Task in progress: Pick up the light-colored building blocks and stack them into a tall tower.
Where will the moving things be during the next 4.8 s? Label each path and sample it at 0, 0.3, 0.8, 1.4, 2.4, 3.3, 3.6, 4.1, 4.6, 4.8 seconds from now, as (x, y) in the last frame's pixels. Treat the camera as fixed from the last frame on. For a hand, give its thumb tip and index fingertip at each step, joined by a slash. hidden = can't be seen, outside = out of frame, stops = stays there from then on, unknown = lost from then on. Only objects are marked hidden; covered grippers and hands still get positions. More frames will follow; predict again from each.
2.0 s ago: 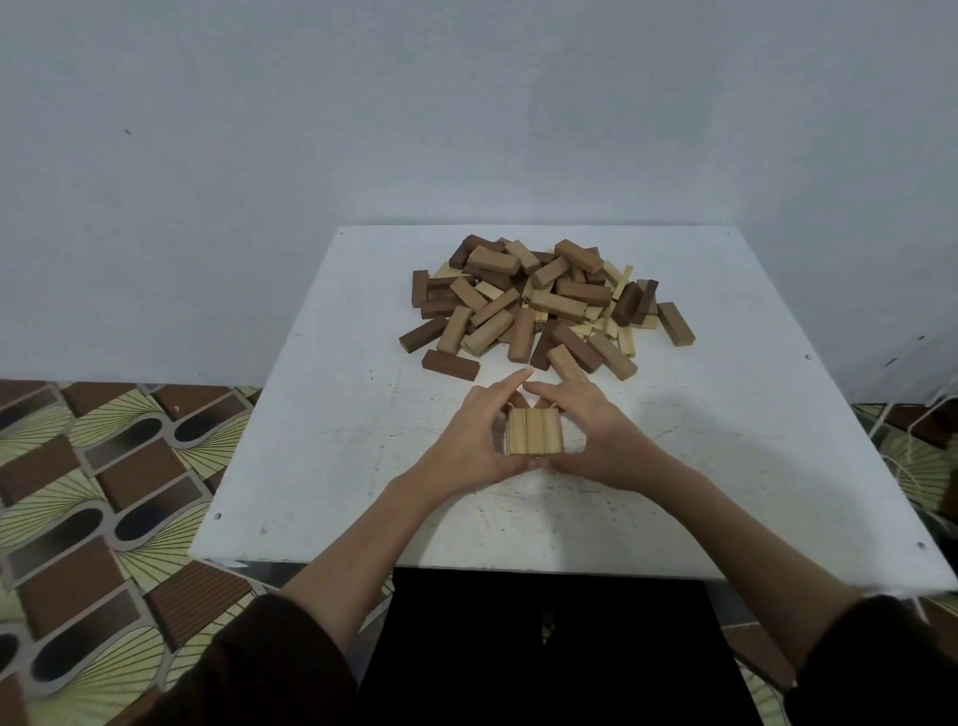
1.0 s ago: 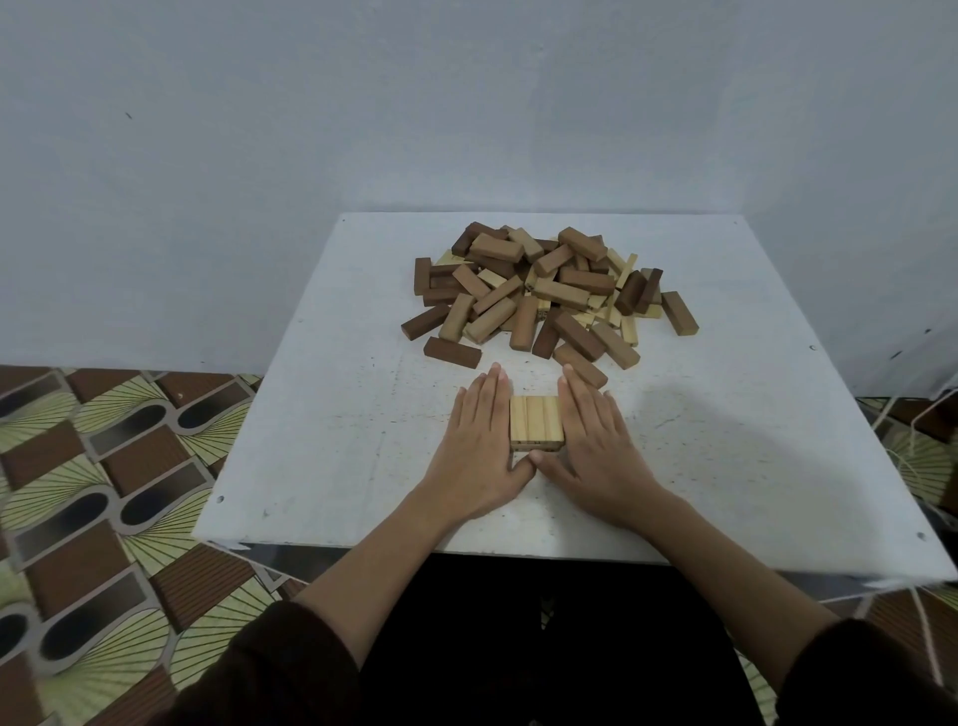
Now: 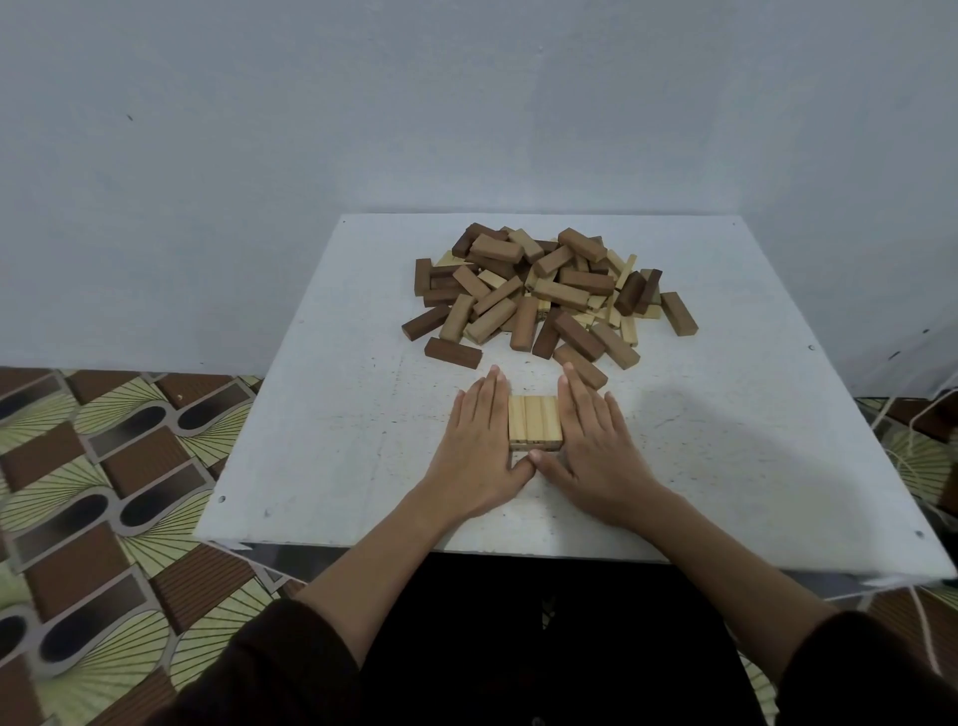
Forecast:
left hand: (540, 449)/(500, 369) (539, 454)/(507, 365) (547, 450)/(524, 361) (544, 451)/(524, 362) (541, 454)/(496, 374) (451, 384)/(467, 359) (521, 325)/(535, 312) (489, 277)/(496, 281) (491, 274)/(504, 268) (492, 277)/(501, 274)
right hand: (530, 443)/(560, 373) (537, 450)/(555, 366) (539, 448)/(546, 372) (532, 446)/(535, 368) (525, 446)/(561, 378) (586, 345)/(587, 344) (562, 308)/(548, 315) (551, 295)/(551, 291) (549, 281)/(555, 282) (552, 263)/(555, 275)

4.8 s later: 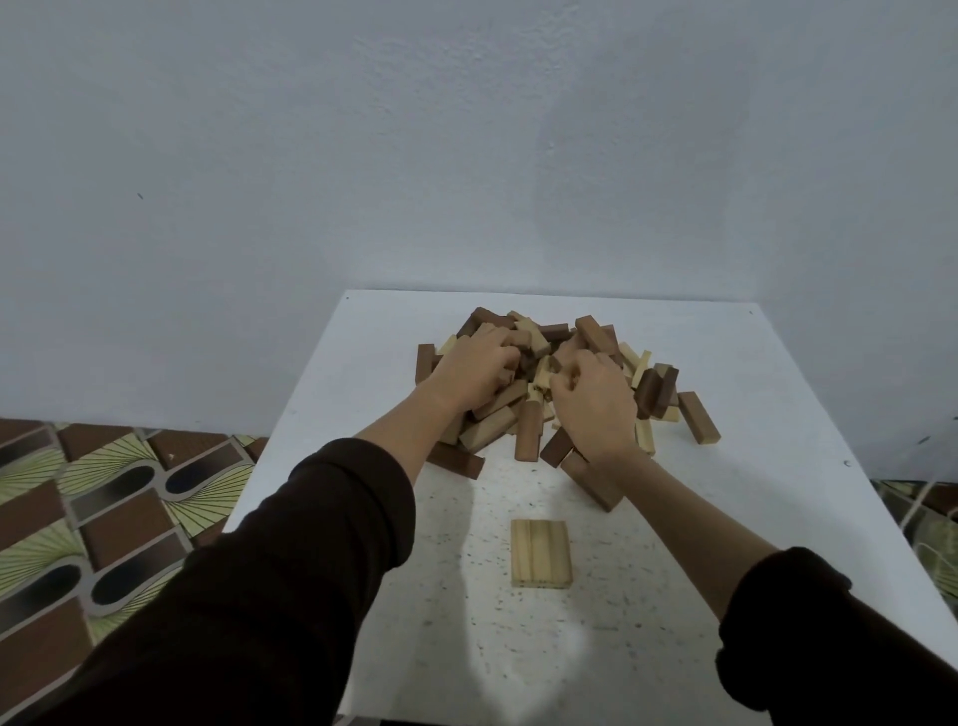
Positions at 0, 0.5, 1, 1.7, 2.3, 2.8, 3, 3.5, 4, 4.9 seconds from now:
row of three light wooden blocks: (542, 373) (495, 394) (421, 479) (396, 492) (397, 499) (395, 511) stops
left hand: (497, 371)/(508, 366) (488, 387)/(496, 378) (413, 471)/(415, 474) (350, 493)/(374, 459) (364, 507)/(385, 457) (390, 537)/(392, 461) (396, 534)/(379, 458) stops
right hand: (562, 366)/(566, 378) (523, 386)/(503, 388) (465, 467)/(453, 480) (444, 482)/(427, 466) (423, 507)/(415, 464) (434, 517)/(408, 461) (429, 512)/(419, 461) (438, 516)/(423, 472) stops

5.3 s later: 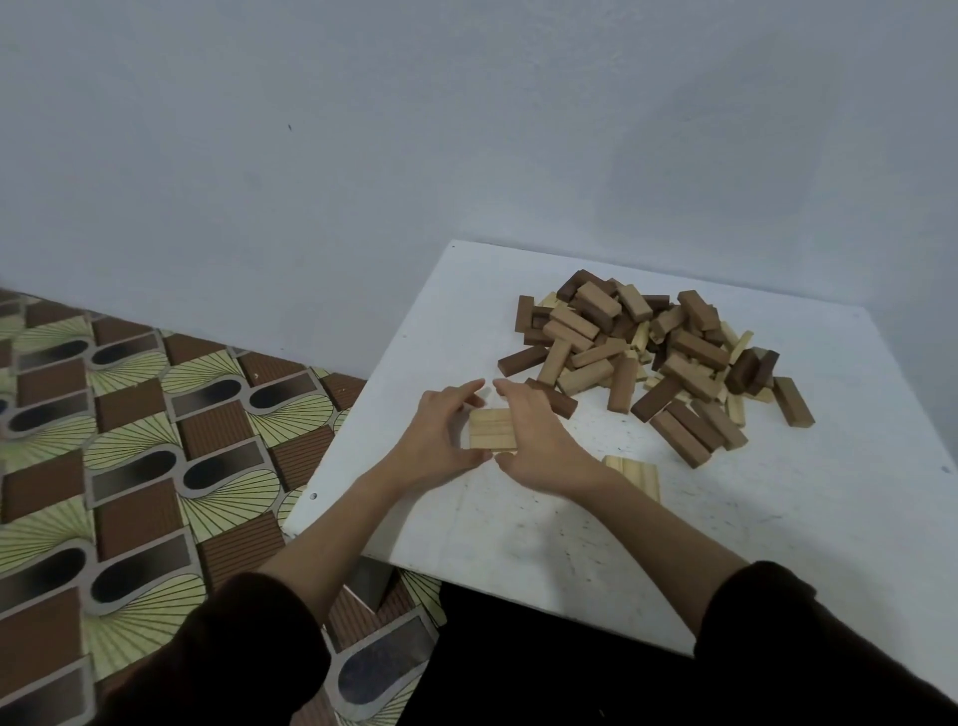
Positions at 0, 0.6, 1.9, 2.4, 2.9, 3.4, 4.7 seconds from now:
row of three light wooden blocks: (493, 428) (578, 419) (637, 480) stops
left hand: (490, 450)/(480, 380) (574, 446)/(579, 366) (632, 510)/(634, 418) (644, 524)/(613, 415) (642, 521)/(597, 423) (641, 520)/(599, 426) (634, 518)/(598, 431)
right hand: (500, 448)/(496, 379) (579, 440)/(574, 364) (622, 503)/(629, 424) (629, 513)/(655, 424) (626, 509)/(666, 439) (628, 498)/(663, 435) (639, 512)/(660, 446)

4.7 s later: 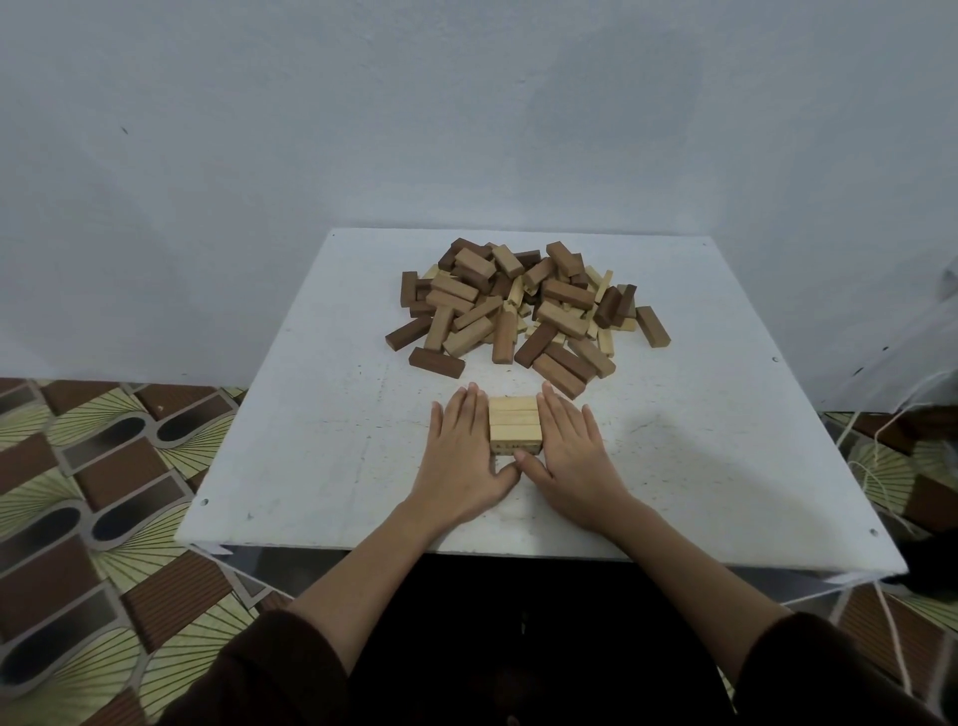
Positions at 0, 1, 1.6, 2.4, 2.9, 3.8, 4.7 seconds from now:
left hand: (520, 453)/(483, 384) (522, 452)/(482, 383) (522, 450)/(481, 376) (518, 463)/(482, 380) (474, 331)/(488, 326) (521, 304)/(504, 298) (492, 282)/(496, 265)
right hand: (519, 445)/(539, 385) (529, 444)/(540, 387) (526, 444)/(543, 384) (533, 431)/(542, 382) (552, 322)/(537, 318) (530, 288)/(533, 283) (620, 266)/(625, 280)

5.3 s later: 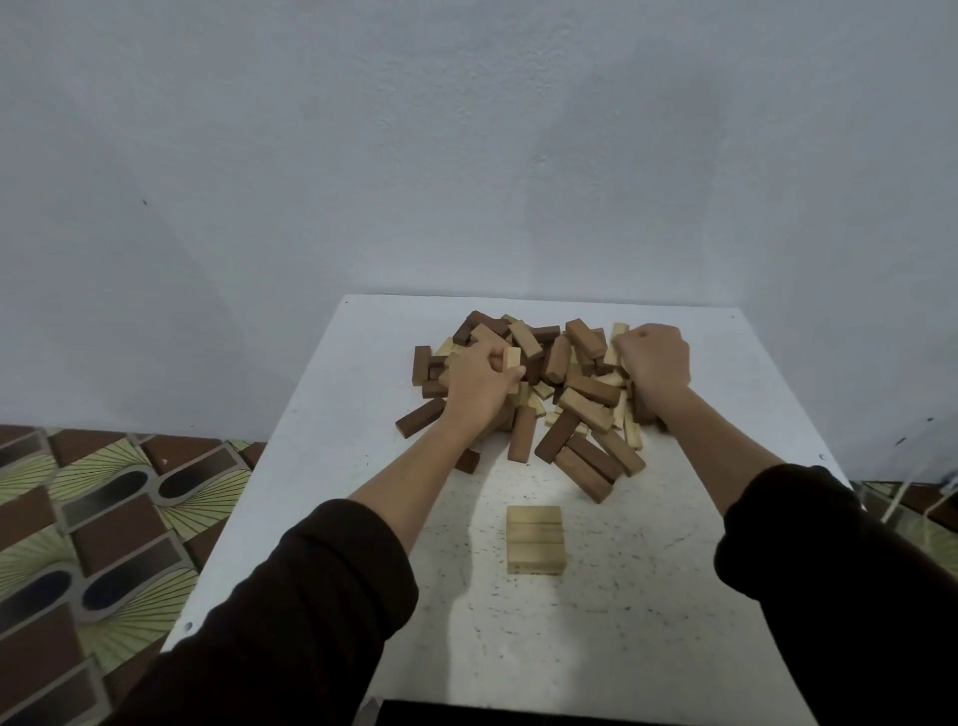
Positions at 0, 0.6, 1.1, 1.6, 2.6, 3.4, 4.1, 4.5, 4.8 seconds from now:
row of three light wooden blocks: (512, 359) (457, 418) (407, 485) (409, 489) (404, 500) (529, 513) (536, 529) stops
left hand: (521, 366)/(513, 356) (460, 420)/(454, 393) (405, 486)/(403, 464) (414, 519)/(403, 451) (411, 531)/(403, 458) (533, 548)/(527, 454) (535, 570)/(526, 468) stops
right hand: (631, 350)/(633, 357) (463, 408)/(477, 404) (428, 490)/(421, 473) (424, 486)/(420, 452) (392, 526)/(398, 452) (526, 545)/(518, 456) (537, 565)/(534, 468) (534, 566)/(526, 467) (527, 564)/(524, 467)

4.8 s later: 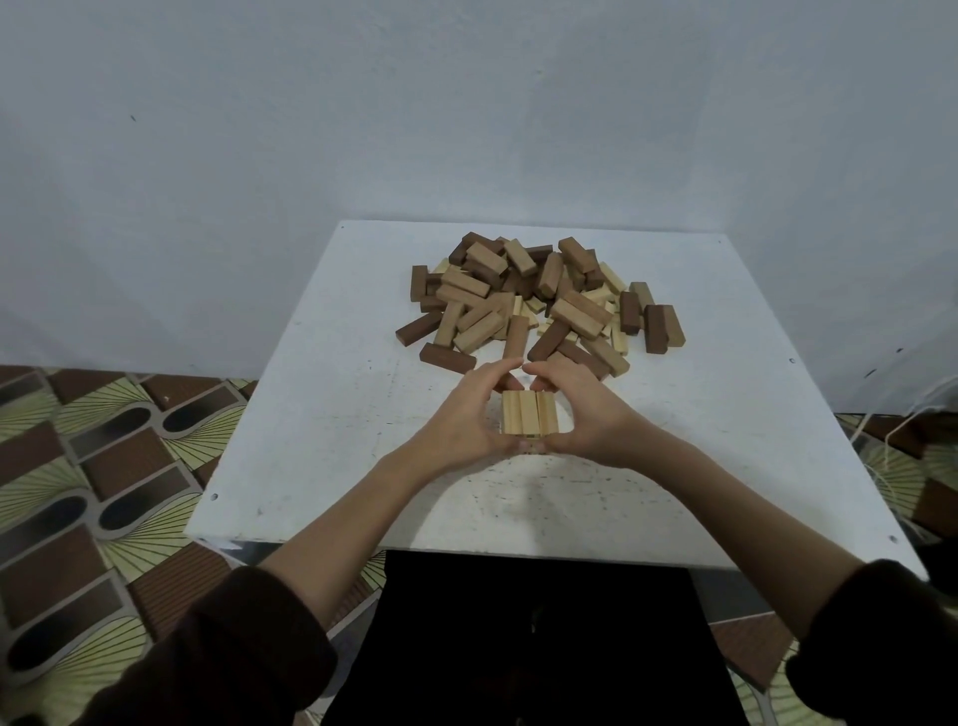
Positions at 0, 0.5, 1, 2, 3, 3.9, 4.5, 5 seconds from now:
left hand: (534, 447)/(524, 360) (531, 447)/(522, 362) (544, 457)/(492, 370) (541, 456)/(496, 370) (530, 451)/(511, 356) (533, 451)/(502, 354) (544, 445)/(504, 346) (541, 455)/(491, 362)
right hand: (520, 441)/(517, 360) (518, 442)/(517, 362) (519, 450)/(549, 365) (513, 444)/(549, 368) (519, 451)/(527, 361) (523, 450)/(533, 362) (519, 443)/(528, 359) (524, 449)/(547, 365)

